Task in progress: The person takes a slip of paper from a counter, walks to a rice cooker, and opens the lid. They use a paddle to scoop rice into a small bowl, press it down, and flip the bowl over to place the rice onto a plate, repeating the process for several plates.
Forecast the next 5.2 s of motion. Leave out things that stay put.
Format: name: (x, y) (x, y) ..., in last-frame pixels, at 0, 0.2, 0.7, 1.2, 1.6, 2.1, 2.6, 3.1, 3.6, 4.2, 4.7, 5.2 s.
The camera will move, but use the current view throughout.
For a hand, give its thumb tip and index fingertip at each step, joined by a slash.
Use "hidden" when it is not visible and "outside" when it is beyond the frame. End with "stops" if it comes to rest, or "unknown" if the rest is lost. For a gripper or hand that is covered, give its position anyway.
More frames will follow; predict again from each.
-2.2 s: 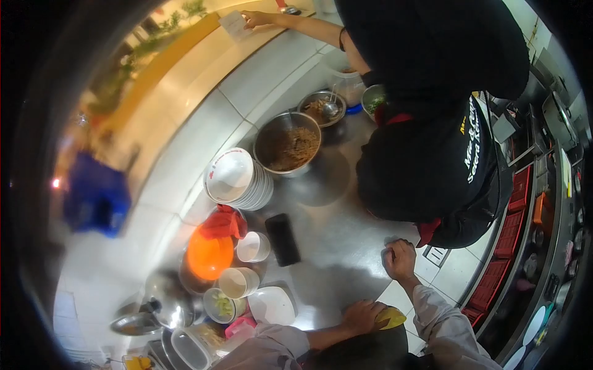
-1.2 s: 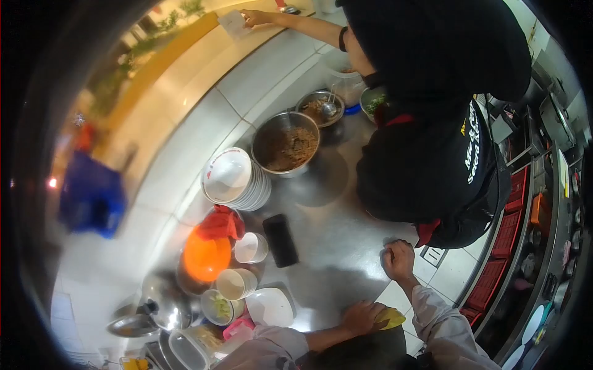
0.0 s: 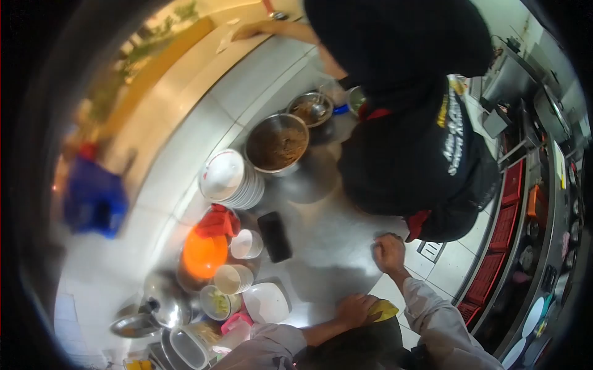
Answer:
left hand: (381, 312)/(375, 301) (375, 309)/(370, 298) (379, 308)/(375, 302) (382, 308)/(375, 299) (381, 312)/(374, 301) (378, 312)/(372, 301) (376, 304)/(374, 297) (375, 307)/(376, 298) (376, 307)/(375, 296) (377, 310)/(371, 298) (381, 311)/(378, 301) (371, 303)/(372, 289)
right hand: (379, 246)/(378, 242) (373, 247)/(373, 240) (378, 248)/(379, 243) (378, 246)/(378, 240) (378, 246)/(378, 241) (378, 246)/(379, 241) (379, 246)/(380, 241) (379, 246)/(380, 241) (378, 246)/(379, 241) (380, 246)/(380, 242) (381, 246)/(382, 243) (395, 304)/(401, 292)

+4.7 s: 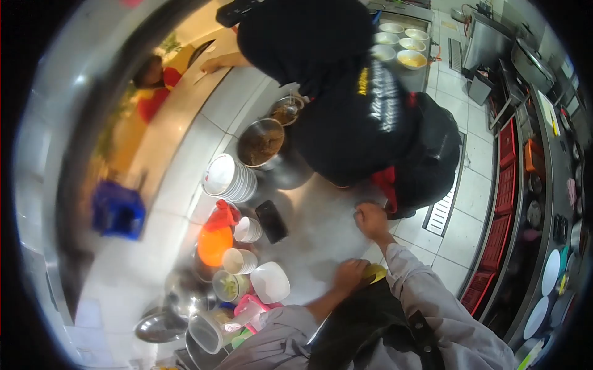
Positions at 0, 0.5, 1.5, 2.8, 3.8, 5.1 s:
small yellow plastic bowl: (374, 273) (371, 269) (371, 259) (342, 263) (350, 263) (343, 266)
brown clay plate: hidden hidden hidden (501, 248) hidden (565, 181)
left hand: (373, 275)/(367, 266) (365, 271)/(364, 257) (368, 265)/(370, 254) (339, 275)/(338, 254) (346, 271)/(347, 255) (340, 274)/(335, 251)
right hand: (360, 213)/(360, 209) (395, 275)/(400, 263) (494, 268)/(498, 267) (514, 249)/(514, 248) (558, 186)/(559, 184) (517, 285)/(514, 287)

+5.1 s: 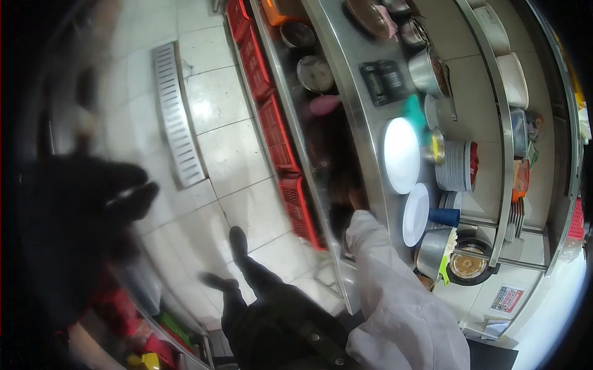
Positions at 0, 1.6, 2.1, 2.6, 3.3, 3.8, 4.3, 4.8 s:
small yellow plastic bowl: (151, 362) (150, 354) hidden hidden hidden (297, 187) (418, 274) (429, 292)
brown clay plate: (344, 188) (316, 97) (341, 63) (365, 33) (365, 33) (365, 33) (365, 33) hidden
right hand: (352, 183)/(349, 184) (336, 120)/(345, 103) unknown

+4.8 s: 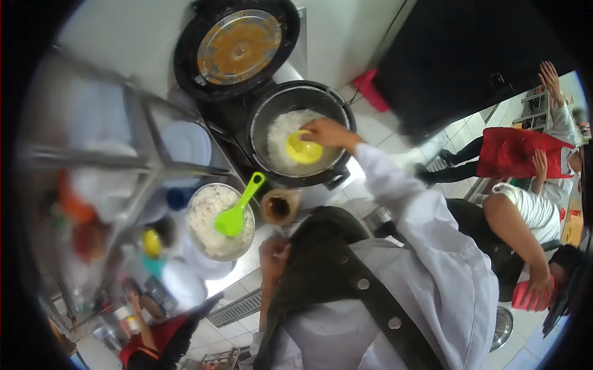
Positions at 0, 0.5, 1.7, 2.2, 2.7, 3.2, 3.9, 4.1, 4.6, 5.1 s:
small yellow plastic bowl: (304, 147) (303, 144) (298, 123) (218, 175) (193, 264) (203, 244) (206, 234) (207, 241) (209, 247) (199, 250)
green rice paddle: (235, 212) (235, 212) (235, 212) (235, 212) (228, 222) (190, 240) (203, 246) (208, 245) (208, 253) (203, 243)
left hand: (289, 247)/(284, 246) (286, 234)/(274, 229) (278, 235)/(274, 242) (202, 227)/(205, 208) (179, 280)/(179, 253) (184, 251)/(188, 230) (183, 243)/(194, 220) (185, 250)/(195, 226) (184, 252)/(198, 230) (179, 260)/(185, 237)
right hand: (301, 140)/(302, 133) (311, 147)/(308, 140) (306, 110)/(299, 115) (228, 163)/(225, 154) (244, 212)/(231, 206) (217, 252)/(199, 237) (230, 262)/(215, 247) (231, 253)/(220, 241) (229, 260)/(218, 249) (228, 249)/(208, 239)

